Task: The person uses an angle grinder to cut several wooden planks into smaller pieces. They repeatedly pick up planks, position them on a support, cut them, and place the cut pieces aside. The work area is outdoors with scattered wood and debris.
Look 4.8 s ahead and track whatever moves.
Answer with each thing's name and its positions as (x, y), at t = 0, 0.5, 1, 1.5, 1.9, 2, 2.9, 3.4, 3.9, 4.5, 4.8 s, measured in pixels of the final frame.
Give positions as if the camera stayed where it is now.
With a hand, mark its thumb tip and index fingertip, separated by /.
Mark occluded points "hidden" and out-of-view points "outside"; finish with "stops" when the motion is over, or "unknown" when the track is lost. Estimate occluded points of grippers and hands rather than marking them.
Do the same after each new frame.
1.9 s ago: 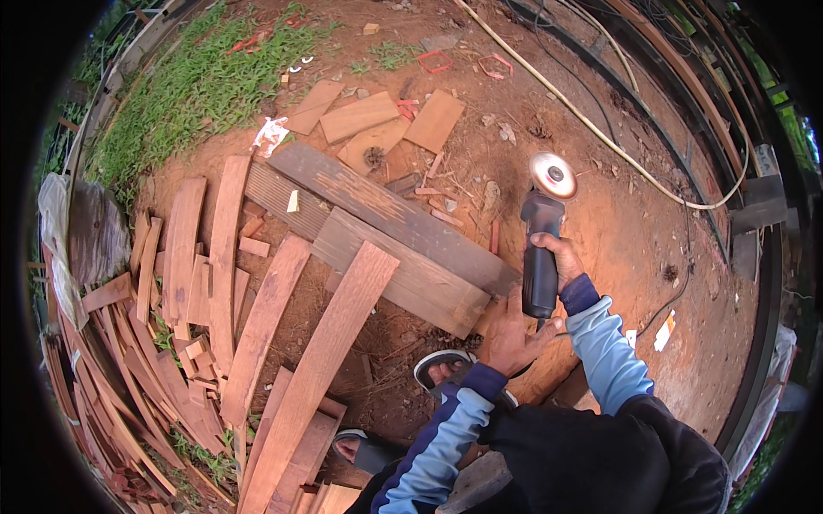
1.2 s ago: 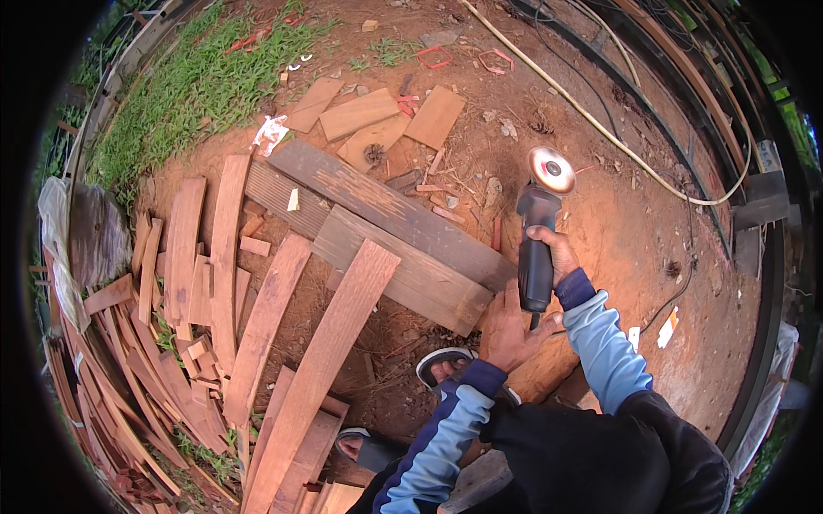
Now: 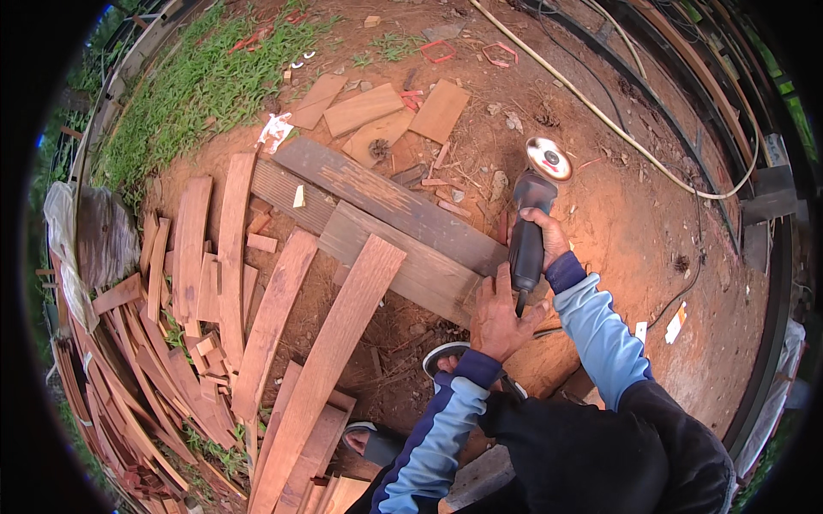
long reddish-brown plank: (319, 373) (319, 373) (319, 373) (319, 373) (310, 391) (306, 401) (312, 465) hidden hidden hidden hidden
left hand: (545, 305)/(502, 265) (542, 303)/(501, 263) (491, 295)/(464, 267) (405, 262)/(398, 256) (382, 280)/(346, 264) (378, 300)/(343, 280) (382, 352)/(348, 307) (332, 380)/(265, 337) outside/(143, 479) unknown
right hand: (523, 210)/(517, 217) (521, 210)/(515, 215) (520, 210)/(514, 218) (520, 207)/(513, 217) (542, 221)/(545, 215) (502, 233)/(503, 222) (422, 284)/(415, 288) (382, 296)/(376, 307) outside unknown

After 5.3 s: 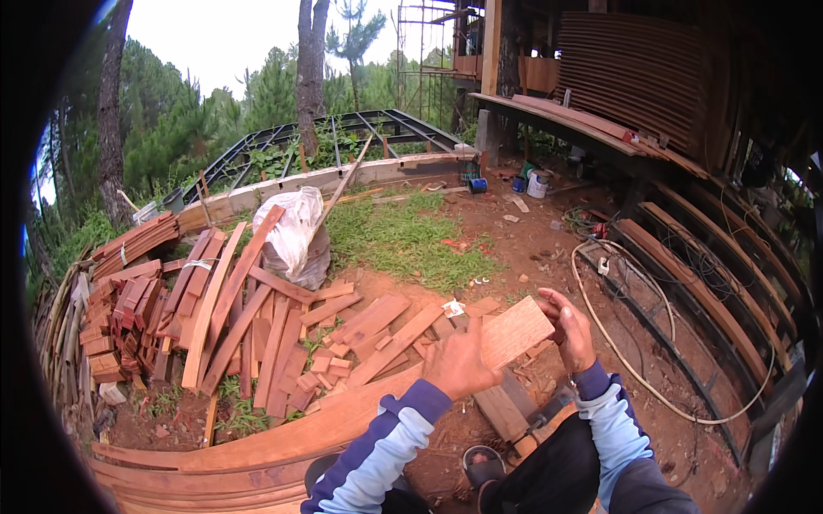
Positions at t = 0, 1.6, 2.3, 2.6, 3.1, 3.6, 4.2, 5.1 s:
long reddish-brown plank: (347, 415) (352, 418) (352, 421) (389, 408) (372, 411) (271, 455) (280, 451) (276, 457)
left hand: (493, 371)/(472, 331) (496, 375)/(477, 345) (495, 379)/(478, 348) (482, 378)/(466, 343) (487, 370)/(473, 341) (492, 362)/(469, 324) outside (291, 510)/(291, 511)
right hand: (558, 307)/(539, 297) (540, 318)/(536, 312) (539, 319)/(538, 320) (528, 320)/(535, 328) (511, 365)/(502, 330) (530, 325)/(504, 301) (538, 332)/(501, 311) (534, 342)/(505, 315)

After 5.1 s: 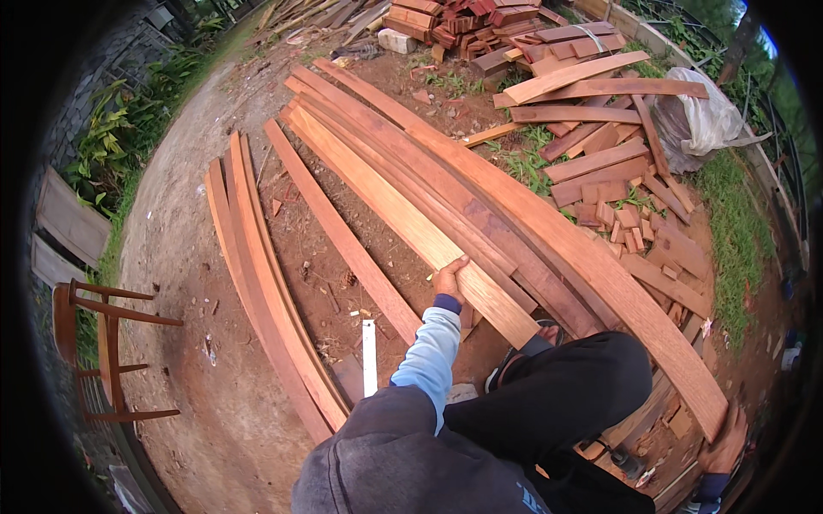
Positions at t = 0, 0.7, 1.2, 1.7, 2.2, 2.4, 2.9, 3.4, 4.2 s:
long reddish-brown plank: (553, 234) (531, 228) (500, 204) (494, 208) (479, 201) (469, 201) (503, 234) (516, 213) (547, 254)
long light orange plank: (405, 220) (447, 218) (461, 217) (482, 222) (473, 216) (464, 216) (498, 247) (507, 222) (544, 272)
left hand: (464, 257)/(460, 256) (496, 252)/(515, 254) (534, 275)/(563, 269) (551, 260)/(568, 253) (563, 257)/(581, 253) (561, 257)/(579, 256) (423, 205)/(468, 193) (485, 213)/(536, 205) (521, 238)/(540, 224)
right hand: (712, 439)/(737, 403) (671, 444)/(690, 413) (638, 382)/(661, 357) (651, 351)/(659, 320) (619, 338)/(634, 305) (612, 341)/(626, 303) (634, 384)/(654, 346) (644, 421)/(665, 387) (635, 390)/(656, 349)

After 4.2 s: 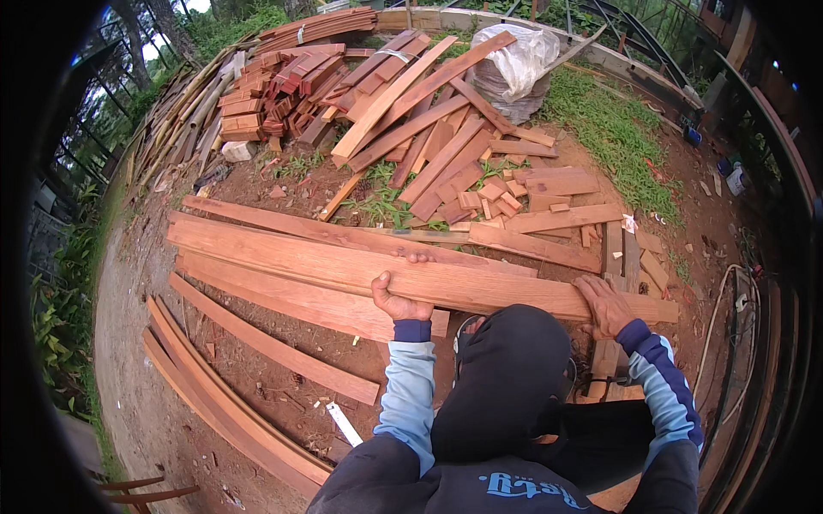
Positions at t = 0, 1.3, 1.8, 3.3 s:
long reddish-brown plank: (418, 274) (493, 268) (490, 269) (454, 261)
long light orange plank: (418, 290) (489, 275) (486, 276) (452, 269)
left hand: (383, 276)/(395, 255) (429, 250)/(432, 254) (432, 254)/(433, 269) (452, 250)/(452, 266)
right hand: (586, 326)/(578, 282) (556, 283)/(554, 269) (558, 282)/(571, 262) (642, 327)/(642, 337)

